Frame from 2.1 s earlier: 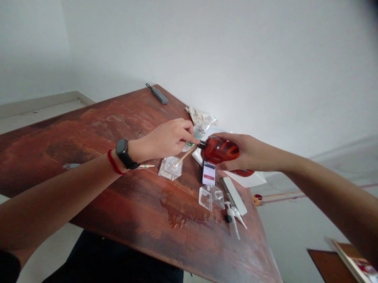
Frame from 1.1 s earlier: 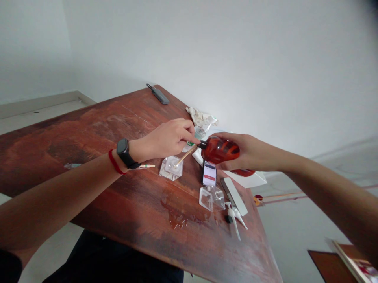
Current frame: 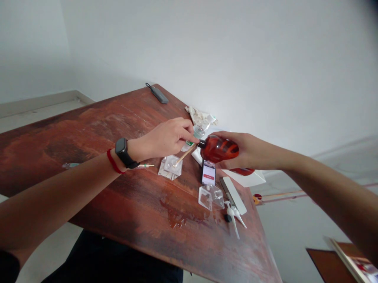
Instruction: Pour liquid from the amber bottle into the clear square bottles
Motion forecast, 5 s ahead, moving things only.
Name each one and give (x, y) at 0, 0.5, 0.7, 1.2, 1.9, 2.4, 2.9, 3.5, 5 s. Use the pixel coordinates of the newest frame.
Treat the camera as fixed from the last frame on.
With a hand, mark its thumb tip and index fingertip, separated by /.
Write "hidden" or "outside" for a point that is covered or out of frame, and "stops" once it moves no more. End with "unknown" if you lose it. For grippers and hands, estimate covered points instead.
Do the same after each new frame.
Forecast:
amber bottle: (223, 151) (219, 157) (213, 162) (207, 179) (195, 197) (194, 195) (193, 192) (192, 192) (189, 191)
left hand: (183, 138)/(195, 146) (183, 136)/(198, 144) (183, 136)/(199, 144) (190, 140)/(202, 144) (200, 150)/(198, 143) (204, 148)/(198, 142) (191, 152)/(194, 132) (173, 210)/(173, 180) (174, 212)/(170, 197)
right hand: (216, 165)/(206, 146) (210, 167)/(204, 146) (204, 170)/(202, 149) (203, 183)/(209, 164) (184, 213)/(196, 180) (182, 214)/(195, 177) (180, 209)/(204, 171) (180, 211)/(201, 170) (177, 209)/(195, 171)

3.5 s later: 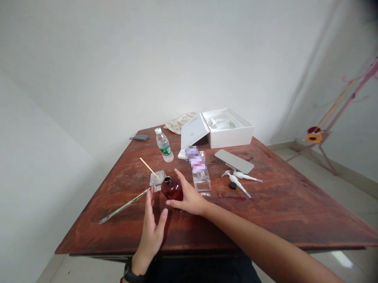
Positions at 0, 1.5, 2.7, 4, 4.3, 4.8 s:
amber bottle: (172, 189) (171, 190) (173, 188) hidden (176, 197) (170, 198)
left hand: (163, 210)/(148, 191) (160, 211)/(154, 203) (164, 209)/(152, 191) (181, 181)/(182, 173) (184, 186)/(185, 178) (183, 187)/(188, 180)

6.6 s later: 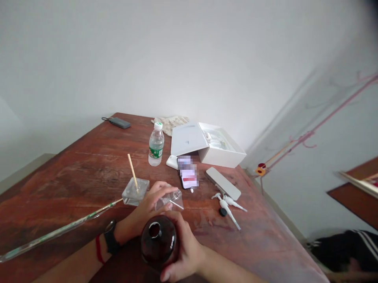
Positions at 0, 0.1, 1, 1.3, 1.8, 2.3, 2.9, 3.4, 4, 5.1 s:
amber bottle: (159, 242) (161, 241) (160, 242) (181, 216) (210, 183) (208, 184) (208, 184) (208, 184) (205, 184) (196, 192)
clear square bottle: (171, 201) (171, 198) (170, 195) (165, 193) (168, 195) (171, 192) (172, 196) (169, 192) (172, 192) (175, 194)
left hand: (171, 203)/(176, 190) (170, 200)/(175, 189) (168, 199)/(172, 187) (168, 199)/(172, 188) (168, 201)/(173, 189) (170, 201)/(175, 187) (172, 205)/(176, 189) (172, 199)/(172, 182) (171, 202)/(173, 186) (174, 203)/(171, 188)
right hand: outside/(157, 218) outside/(157, 216) outside/(159, 217) (186, 242)/(181, 192) (212, 183)/(213, 168) (210, 185)/(209, 171) (211, 185)/(210, 172) (209, 186)/(210, 171) (206, 187)/(206, 171) (191, 204)/(194, 175)

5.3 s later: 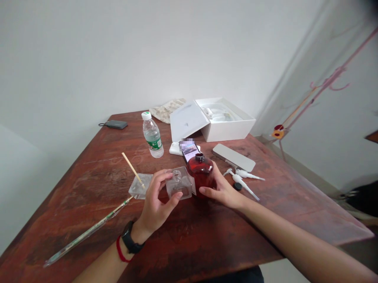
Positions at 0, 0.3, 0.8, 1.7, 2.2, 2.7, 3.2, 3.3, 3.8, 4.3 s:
clear square bottle: (178, 183) (178, 184) (176, 182) (175, 190) (175, 190) (176, 189) stops
right hand: (198, 190)/(196, 159) (197, 190)/(197, 159) (199, 185)/(201, 153) (212, 179)/(200, 159) (212, 178)/(197, 163) (211, 180)/(197, 162) (210, 180)/(197, 162) (210, 180)/(197, 162) (207, 179)/(195, 161) (209, 184)/(197, 162)

